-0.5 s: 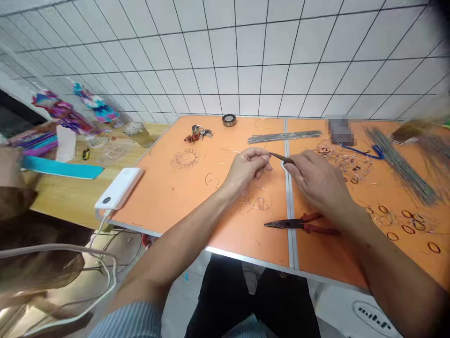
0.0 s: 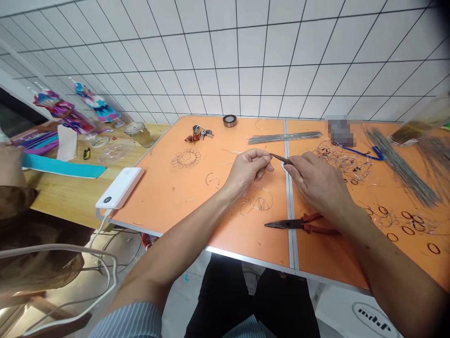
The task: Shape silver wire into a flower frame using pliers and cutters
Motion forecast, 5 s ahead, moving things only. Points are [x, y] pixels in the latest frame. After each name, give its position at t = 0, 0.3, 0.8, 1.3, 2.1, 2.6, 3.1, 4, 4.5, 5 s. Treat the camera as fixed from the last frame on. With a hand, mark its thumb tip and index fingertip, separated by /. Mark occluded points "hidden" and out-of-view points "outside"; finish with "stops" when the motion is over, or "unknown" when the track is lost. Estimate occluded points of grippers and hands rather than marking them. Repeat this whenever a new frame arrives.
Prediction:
yellow-handled pliers: [288, 161] [288, 162] [287, 164] [289, 170] [298, 187] hidden hidden hidden [291, 190] [291, 190]
silver wire flower frame: [258, 201] [258, 201] [258, 201] [258, 201] [258, 201] [258, 201] [256, 200] [259, 186] [263, 183] [265, 179]
short silver wire piece: [269, 154] [269, 154] [269, 154] [270, 155] [267, 159] [275, 174] [273, 179] [273, 172] [276, 166] [279, 167]
left hand: [272, 156]/[269, 160] [274, 154]/[269, 159] [278, 153]/[269, 159] [277, 155]/[267, 160] [272, 151]/[263, 156] [282, 164]/[277, 167] [254, 179]/[253, 178] [269, 158]/[263, 164] [266, 173]/[269, 164] [269, 167]/[268, 167]
right hand: [287, 166]/[288, 168] [289, 166]/[290, 171] [288, 167]/[297, 183] [279, 166]/[282, 183] [298, 188]/[300, 191] [273, 177]/[276, 180] [278, 183]/[275, 186] [269, 179]/[276, 181] [277, 168]/[282, 173] [288, 167]/[284, 170]

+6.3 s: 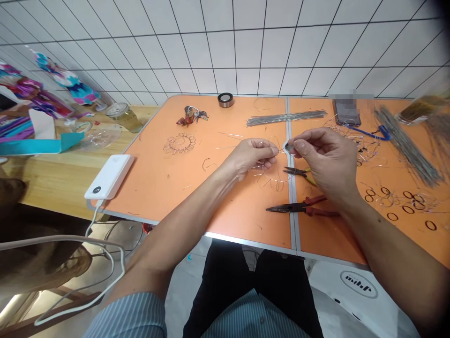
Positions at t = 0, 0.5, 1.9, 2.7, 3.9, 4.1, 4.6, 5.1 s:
silver wire flower frame: [268, 171] [270, 170] [262, 162] [274, 169] stops
left hand: [278, 150]/[276, 153] [281, 152]/[281, 153] [275, 138]/[269, 138] [286, 157]/[281, 140] [288, 163]/[279, 158] [292, 162]/[280, 160] [287, 162]/[279, 160] [285, 162]/[279, 161]
right hand: [289, 138]/[297, 142] [293, 143]/[295, 146] [281, 159]/[279, 167] [285, 150]/[283, 149] [286, 152]/[286, 157] [284, 153]/[285, 158] [281, 153]/[281, 158] [283, 147]/[287, 155]

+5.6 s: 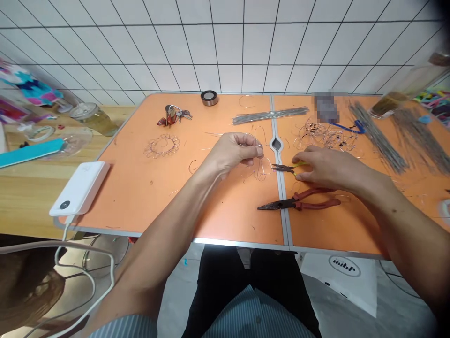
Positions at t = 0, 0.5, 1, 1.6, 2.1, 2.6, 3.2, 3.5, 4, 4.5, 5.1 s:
yellow-handled pliers: [295, 169] [295, 170] [295, 169] [295, 167] [288, 167] [289, 164] [294, 170] [313, 155] [300, 152] [294, 153] [311, 136]
silver wire flower frame: [259, 161] [257, 161] [257, 162] [258, 164] [259, 166] [260, 167] [261, 174] [264, 173] [269, 174] [270, 173] [277, 156]
left hand: [266, 152]/[259, 151] [265, 151]/[258, 150] [265, 155]/[259, 153] [266, 157]/[259, 156] [267, 159]/[259, 160] [268, 160]/[262, 160] [270, 159]/[272, 151] [275, 161]/[275, 153] [279, 168]/[280, 157] [280, 172]/[281, 159] [263, 144]/[266, 147]

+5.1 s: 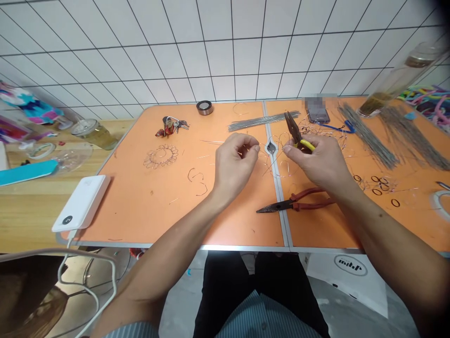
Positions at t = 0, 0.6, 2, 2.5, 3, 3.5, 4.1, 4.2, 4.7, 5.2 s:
yellow-handled pliers: [300, 140] [276, 145] [291, 162] [286, 164] [280, 161] stops
silver wire flower frame: [271, 160] [261, 169] [264, 167] [263, 168] [261, 168] stops
left hand: [257, 149]/[259, 151] [267, 156]/[264, 156] [265, 162]/[260, 162] [265, 160]/[260, 162] [264, 160]/[259, 162] stops
right hand: [285, 148]/[290, 155] [262, 154]/[279, 161] [283, 160]/[303, 179] [283, 163]/[298, 178] [282, 161]/[295, 174] [283, 161]/[294, 175] [283, 160]/[293, 173] stops

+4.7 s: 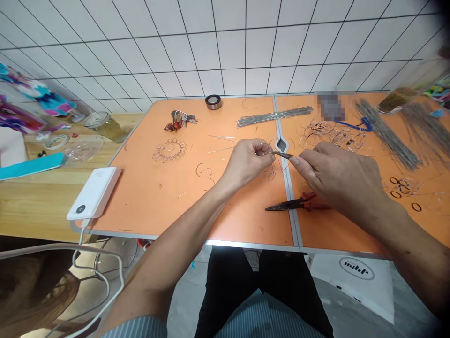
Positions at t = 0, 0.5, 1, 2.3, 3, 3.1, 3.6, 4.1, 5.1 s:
yellow-handled pliers: [292, 157] [294, 157] [295, 157] [309, 169] [308, 174] stops
left hand: [274, 157]/[270, 162] [275, 157]/[269, 162] [276, 158]/[269, 162] [282, 157]/[269, 154] [284, 148]/[265, 156] [284, 148]/[267, 153] [286, 149]/[269, 148] [280, 140]/[275, 142] [276, 159]/[285, 156]
right hand: [295, 158]/[304, 170] [295, 156]/[304, 169] [296, 157]/[301, 166] [305, 169]/[307, 172] [302, 168]/[299, 175] [296, 166]/[294, 171] [283, 160]/[286, 166] [294, 157]/[288, 166] [306, 147]/[303, 157]

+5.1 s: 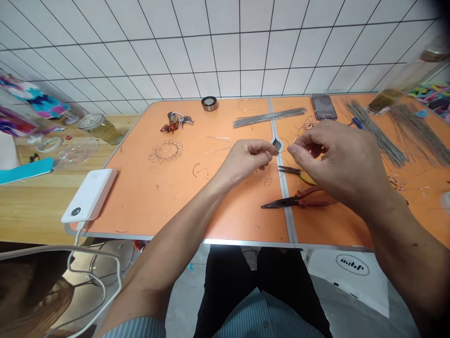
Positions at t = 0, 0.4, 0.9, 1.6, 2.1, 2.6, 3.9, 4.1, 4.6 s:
left hand: [271, 158]/[279, 155] [280, 157]/[281, 158] [274, 159]/[278, 160] [271, 161]/[268, 163] [269, 164]/[270, 166] [274, 160]/[270, 164] [272, 153]/[267, 158] [273, 153]/[268, 159] [274, 154]/[270, 161]
right hand: [298, 145]/[296, 155] [291, 130]/[292, 142] [285, 138]/[291, 144] [288, 137]/[279, 136] [283, 141]/[275, 150] [281, 138]/[280, 148] [285, 139]/[278, 144] [283, 140]/[279, 147] [278, 143]/[277, 147]

